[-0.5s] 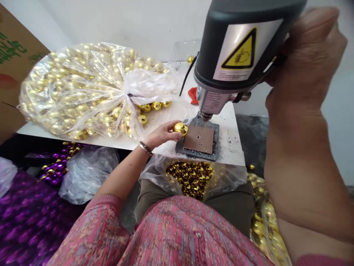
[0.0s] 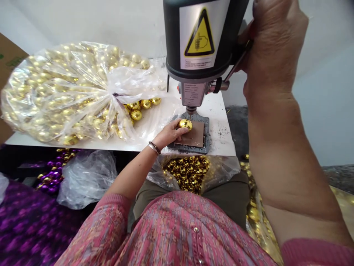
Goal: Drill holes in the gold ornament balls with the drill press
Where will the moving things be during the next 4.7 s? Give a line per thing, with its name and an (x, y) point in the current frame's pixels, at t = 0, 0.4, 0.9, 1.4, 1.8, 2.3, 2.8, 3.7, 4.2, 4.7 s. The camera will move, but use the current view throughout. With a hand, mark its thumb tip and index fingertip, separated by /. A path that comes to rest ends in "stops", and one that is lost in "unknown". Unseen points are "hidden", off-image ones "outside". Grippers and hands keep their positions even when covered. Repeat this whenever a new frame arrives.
drill press lever with red knob: (237, 64) (236, 64) (232, 86) (230, 97) (228, 99) (227, 100) (238, 79) (236, 82) (235, 73) (235, 66)
gold ornament ball: (185, 126) (190, 128) (191, 127) (191, 127) (190, 127) (191, 127) (199, 159) hidden hidden hidden
gold ornament ball: (136, 115) (136, 115) (136, 115) (136, 115) (136, 115) (136, 115) (136, 115) (170, 129) (185, 127) (190, 128)
left hand: (189, 128)/(188, 125) (192, 133)/(191, 123) (192, 133)/(191, 122) (192, 133)/(191, 122) (193, 133)/(192, 125) (193, 134)/(192, 126) (195, 161)/(198, 144) (172, 125)/(172, 126) (188, 130)/(185, 122) (193, 134)/(190, 120)
right hand: outside/(253, 21) outside/(258, 17) (239, 79)/(250, 83) (228, 105)/(228, 108) (227, 112)/(223, 111) (230, 109)/(226, 109) (257, 52)/(255, 68) (252, 57)/(258, 68) unknown

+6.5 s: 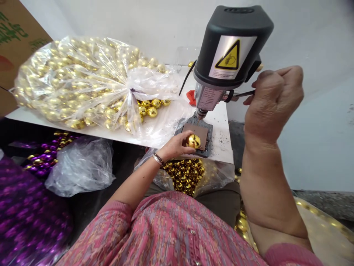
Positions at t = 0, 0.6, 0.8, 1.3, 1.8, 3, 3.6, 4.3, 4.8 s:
drill press lever with red knob: (247, 94) (246, 95) (245, 95) (245, 97) (246, 96) (242, 99) (238, 107) (246, 95) (244, 96)
gold ornament ball: (152, 112) (154, 112) (153, 113) (181, 130) (190, 129) (196, 130) (196, 130) (192, 132) hidden
left hand: (195, 151)/(197, 138) (153, 115)/(154, 108) (154, 119)/(154, 110) (182, 130)/(185, 126) (192, 132)/(192, 130) (197, 137)/(197, 124) (197, 136)/(198, 126) (194, 139)/(194, 129) (143, 115)/(139, 108)
right hand: (269, 66)/(258, 84) (261, 77)/(256, 90) (263, 77)/(255, 91) (257, 81)/(257, 93) (259, 81)/(261, 95) (253, 91)/(254, 111) (241, 113)/(235, 118) (260, 74)/(258, 92) unknown

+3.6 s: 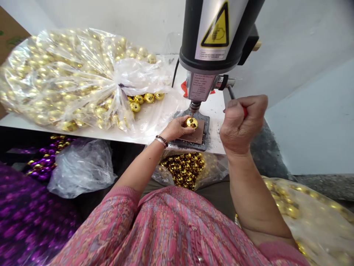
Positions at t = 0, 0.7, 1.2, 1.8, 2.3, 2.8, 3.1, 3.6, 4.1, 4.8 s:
drill press lever with red knob: (232, 95) (240, 81) (238, 82) (236, 84) (234, 86) (234, 87) (233, 87) (243, 65) (240, 66) (234, 93)
gold ornament ball: hidden hidden hidden (145, 113) (160, 116) (166, 116) (165, 122) (183, 122) (189, 124) (191, 125)
left hand: (193, 130)/(194, 119) (190, 133)/(189, 122) (135, 112)/(130, 105) (109, 103)/(110, 104) (154, 110)/(156, 105) (169, 118)/(166, 112) (159, 115)/(168, 118) (186, 124)/(184, 116) (192, 130)/(190, 117) (194, 131)/(193, 120)
right hand: (235, 101)/(230, 108) (256, 53)/(254, 76) unknown

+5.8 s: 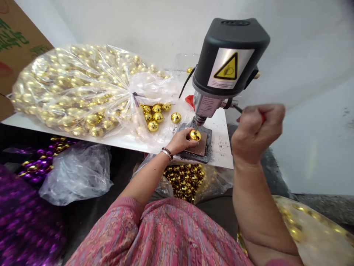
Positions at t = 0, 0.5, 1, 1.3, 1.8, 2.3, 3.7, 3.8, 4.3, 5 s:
drill press lever with red knob: (240, 110) (244, 103) (243, 105) (243, 103) (241, 104) (242, 104) (240, 106) (240, 108) (237, 113) (242, 104)
gold ornament ball: (195, 137) (193, 154) hidden hidden hidden hidden hidden hidden hidden hidden
gold ornament ball: (176, 118) (176, 118) (176, 118) (176, 117) (176, 126) (185, 135) (194, 135) stops
left hand: (197, 143)/(196, 132) (194, 164)/(197, 147) (191, 150)/(191, 140) (178, 118)/(173, 111) (180, 131)/(176, 118) (188, 136)/(186, 127) (196, 144)/(196, 129) stops
right hand: (249, 108)/(247, 116) (257, 88)/(259, 98) (259, 90)/(261, 102) (254, 92)/(254, 104) (257, 95)/(257, 105) (252, 92)/(254, 104) (245, 104)/(254, 110) (244, 110)/(250, 116) (237, 122)/(236, 124) (257, 96)/(252, 106)

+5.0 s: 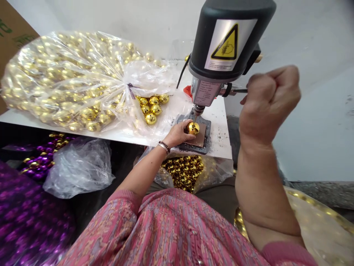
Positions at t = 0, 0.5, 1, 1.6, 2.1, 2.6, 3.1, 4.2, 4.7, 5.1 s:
drill press lever with red knob: (242, 91) (243, 89) (242, 91) (245, 83) (245, 76) (245, 76) (239, 91) (234, 102) (242, 88) (238, 91)
gold ornament ball: (150, 119) (150, 119) (163, 123) (170, 121) (186, 127) (194, 127) (194, 127) (194, 127) (190, 170) hidden
left hand: (193, 137)/(195, 124) (174, 129)/(176, 120) (160, 117)/(161, 115) (172, 120)/(170, 120) (189, 127)/(189, 125) (196, 133)/(194, 125) (197, 134)/(195, 125) (197, 134)/(196, 125) (189, 163)/(191, 149) (152, 108)/(153, 102)
right hand: (258, 81)/(252, 92) (255, 73)/(257, 85) (256, 76)/(255, 89) (262, 52)/(260, 71) (268, 24)/(259, 42) (254, 21)/(250, 48) (244, 88)/(254, 94) (234, 110)/(235, 114) (253, 70)/(263, 77) (248, 77)/(252, 86)

